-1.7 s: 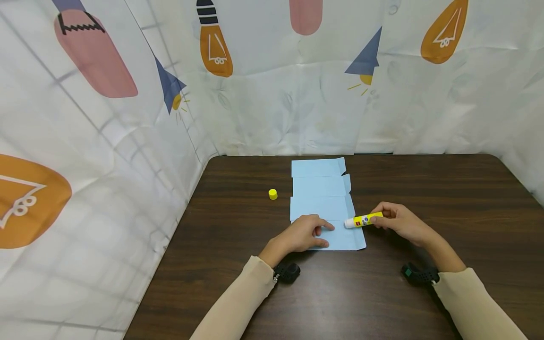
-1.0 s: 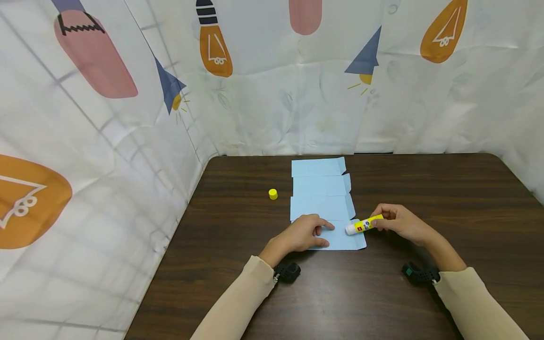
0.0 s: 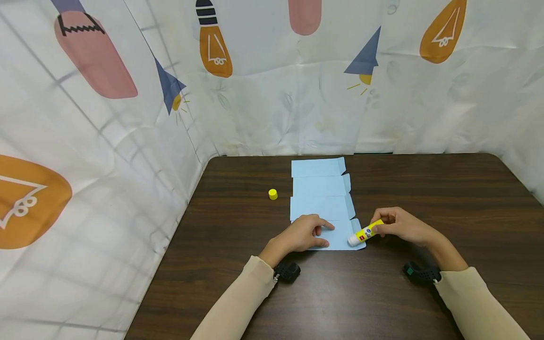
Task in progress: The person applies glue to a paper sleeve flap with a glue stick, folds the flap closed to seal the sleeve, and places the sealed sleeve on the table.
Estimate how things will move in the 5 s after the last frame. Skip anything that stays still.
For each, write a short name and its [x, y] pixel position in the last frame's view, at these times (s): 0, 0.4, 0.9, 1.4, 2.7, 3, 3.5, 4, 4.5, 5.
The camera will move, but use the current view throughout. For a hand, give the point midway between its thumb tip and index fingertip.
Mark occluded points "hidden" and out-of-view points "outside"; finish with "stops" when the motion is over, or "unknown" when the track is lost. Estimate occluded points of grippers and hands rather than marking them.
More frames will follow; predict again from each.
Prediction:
yellow and white glue stick: [366, 233] [366, 235] [366, 236] [368, 236] [364, 222] [363, 221] [363, 221] [364, 226] [365, 228] [365, 230]
right hand: [368, 232] [368, 233] [368, 234] [369, 234] [365, 221] [366, 220] [365, 222] [366, 225] stops

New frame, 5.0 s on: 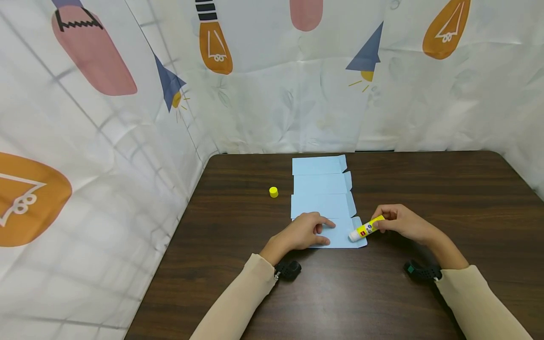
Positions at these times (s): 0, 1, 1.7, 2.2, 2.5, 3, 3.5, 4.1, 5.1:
yellow and white glue stick: [366, 229] [365, 223] [364, 220] [366, 225] [367, 227] [367, 229] [370, 228] [376, 211] [385, 201]
right hand: [368, 227] [367, 223] [367, 220] [368, 224] [368, 225] [369, 227] [372, 225] [379, 212] [391, 203]

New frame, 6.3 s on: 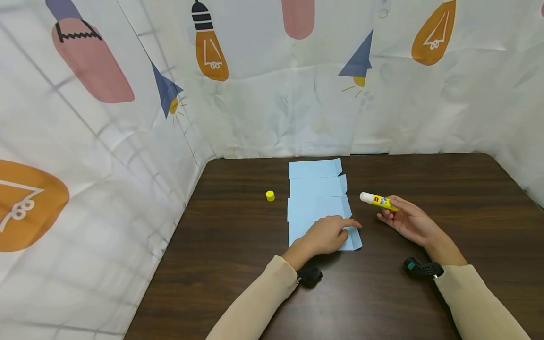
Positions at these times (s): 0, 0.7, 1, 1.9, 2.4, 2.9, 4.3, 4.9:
left hand: [347, 230] [342, 236] [340, 237] [341, 238] [339, 239] [340, 233] [340, 254] [323, 216]

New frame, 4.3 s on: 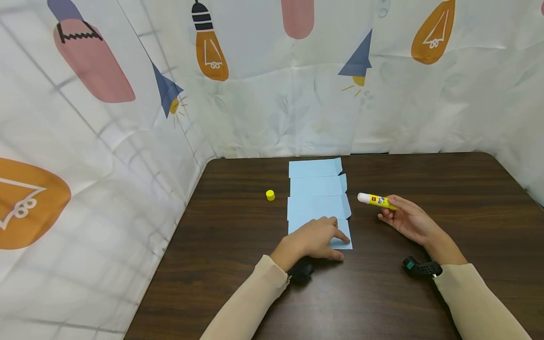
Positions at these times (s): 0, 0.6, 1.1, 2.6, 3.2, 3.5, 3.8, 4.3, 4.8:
yellow and white glue stick: [377, 201] [375, 195] [365, 193] [351, 193] stops
left hand: [340, 253] [323, 215] [319, 215] [311, 213] stops
right hand: [384, 202] [381, 197] [367, 193] [351, 191] stops

